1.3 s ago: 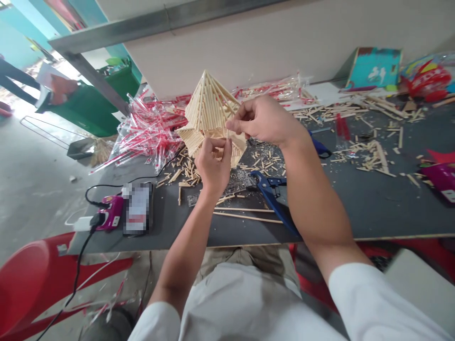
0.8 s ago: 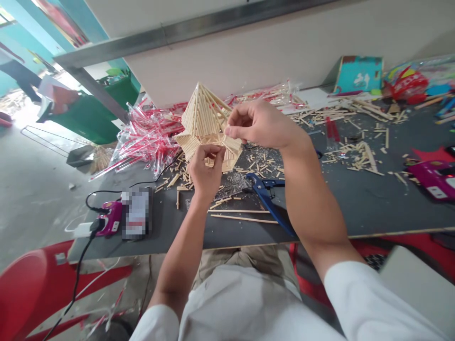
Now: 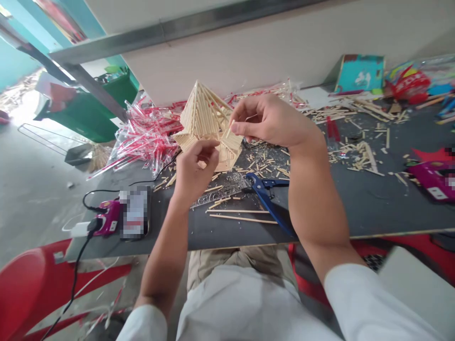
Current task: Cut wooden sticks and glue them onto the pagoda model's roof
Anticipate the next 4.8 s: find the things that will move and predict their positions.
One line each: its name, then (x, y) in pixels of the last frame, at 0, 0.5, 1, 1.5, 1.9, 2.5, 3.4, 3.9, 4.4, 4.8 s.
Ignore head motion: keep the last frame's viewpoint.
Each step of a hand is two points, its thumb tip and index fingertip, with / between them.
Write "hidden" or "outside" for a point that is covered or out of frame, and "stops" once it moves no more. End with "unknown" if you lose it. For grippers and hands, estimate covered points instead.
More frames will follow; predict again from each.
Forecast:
short wooden stick: (230, 131) (230, 126) (224, 130) (225, 131) (223, 133) (220, 141) stops
right hand: (227, 132)/(234, 129) (222, 128)/(236, 126) (218, 132)/(230, 130) (220, 133)/(232, 129) (221, 136)/(227, 135) (218, 143)/(224, 142) (214, 134)/(228, 127) stops

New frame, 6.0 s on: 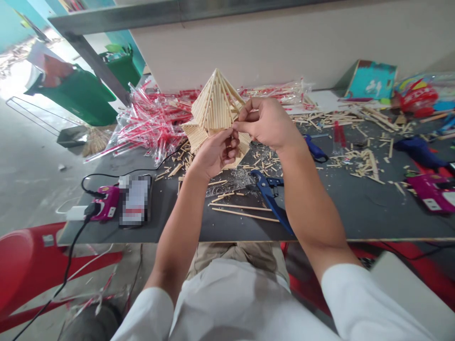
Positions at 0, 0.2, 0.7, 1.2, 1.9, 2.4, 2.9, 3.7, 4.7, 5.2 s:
blue-handled cutting pliers: (269, 191) (269, 191) (269, 191) (269, 191) (269, 191) (269, 191) (273, 195) (256, 191) (252, 191) (252, 191)
short wooden stick: (232, 130) (232, 129) (240, 123) (236, 168) (234, 173) (239, 173) (238, 176) (232, 177) stops
left hand: (235, 128)/(236, 137) (235, 127)/(235, 137) (236, 132)/(230, 144) (236, 169)/(233, 180) (233, 175)/(228, 184) (234, 177)/(236, 180) (235, 180)/(241, 177) (231, 181)/(236, 189) stops
right hand: (225, 128)/(242, 121) (226, 130)/(242, 119) (236, 122)/(250, 117) (236, 175)/(236, 169) (238, 177)/(238, 180) (240, 174)/(242, 171) (267, 209)/(280, 178) (261, 197)/(262, 205) (255, 197)/(250, 195) (253, 195)/(254, 201)

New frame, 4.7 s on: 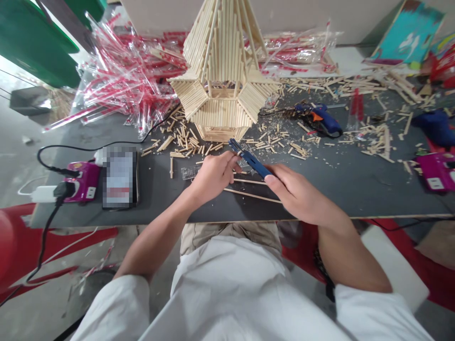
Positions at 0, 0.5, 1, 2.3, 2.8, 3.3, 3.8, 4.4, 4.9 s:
blue-handled cutting pliers: (260, 169) (259, 168) (274, 178) (299, 176) (308, 171) (313, 172) stops
short wooden stick: (237, 156) (237, 155) (246, 158) hidden hidden hidden hidden hidden hidden
left hand: (237, 159)/(239, 168) (235, 160)/(238, 167) (247, 164)/(241, 172) (226, 167)/(224, 172) (254, 158)/(247, 159) (262, 151)/(255, 153) (260, 150)/(256, 153) (259, 148)/(259, 151) (255, 151)/(259, 148)
right hand: (265, 176)/(256, 173) (261, 174)/(260, 180) (274, 172)/(280, 198) (301, 179)/(301, 199) (304, 183)/(329, 168) stops

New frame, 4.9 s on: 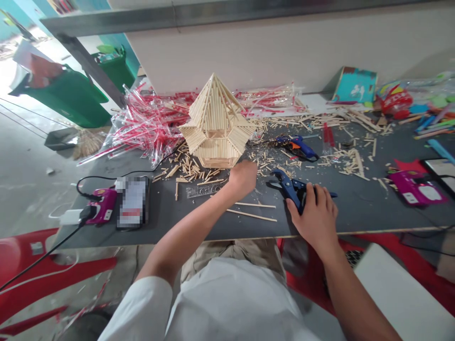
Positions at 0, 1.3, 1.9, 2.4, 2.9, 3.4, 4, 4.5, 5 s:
blue-handled cutting pliers: (294, 190) (281, 196) stops
blue hot glue gun with orange trigger: (298, 146) (298, 146) (298, 146) (298, 143) (297, 123) (275, 124) stops
left hand: (246, 175)/(251, 172) (227, 184)/(232, 180) (227, 185)/(234, 182) (222, 179)/(227, 179) (224, 179)/(227, 178) (226, 179)/(229, 177) stops
right hand: (290, 199)/(310, 184) (231, 181)/(232, 182) (230, 184)/(231, 188) (286, 142)/(304, 136) (290, 133)/(301, 130) (263, 138)/(274, 133) (265, 140)/(274, 131) (267, 138)/(276, 130) (267, 137)/(274, 133)

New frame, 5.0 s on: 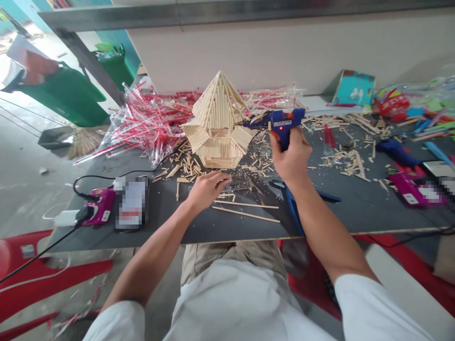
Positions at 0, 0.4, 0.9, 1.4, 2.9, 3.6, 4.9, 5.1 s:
blue hot glue gun with orange trigger: (282, 122) (282, 121) (297, 139) (296, 144) stops
short wooden stick: (230, 179) (230, 178) (228, 181) (225, 183) (215, 187) (236, 127) (235, 121) (234, 121)
left hand: (230, 180)/(233, 179) (229, 181)/(233, 178) (233, 182)/(228, 179) (229, 188)/(224, 185) (218, 191)/(218, 188) (221, 187)/(218, 187) (228, 197)/(226, 196) (229, 197)/(228, 196)
right hand: (272, 137)/(277, 134) (270, 135)/(279, 130) (290, 146)/(301, 144) (231, 190)/(221, 186) (221, 187)/(219, 192) (241, 130)/(237, 132) (238, 127)/(233, 117) (236, 128)/(236, 116)

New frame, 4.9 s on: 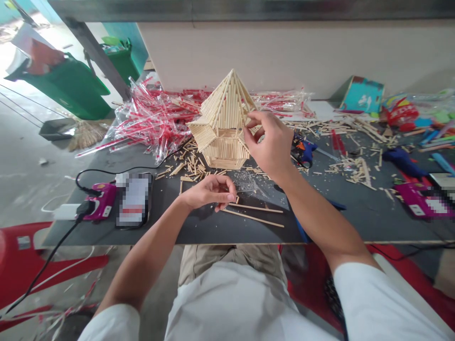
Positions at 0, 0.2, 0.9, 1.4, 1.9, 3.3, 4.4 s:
short wooden stick: (245, 122) (245, 121) (246, 122) (245, 123) (246, 122) (257, 116) (253, 111)
left hand: (235, 199)/(232, 198) (236, 199)/(234, 198) (237, 202)/(236, 201) stops
right hand: (248, 128)/(244, 118) (246, 129)/(247, 117) (246, 125)/(247, 119) (244, 126)/(251, 123) (244, 123)/(254, 124) (252, 119)/(261, 126) (250, 110)/(260, 110)

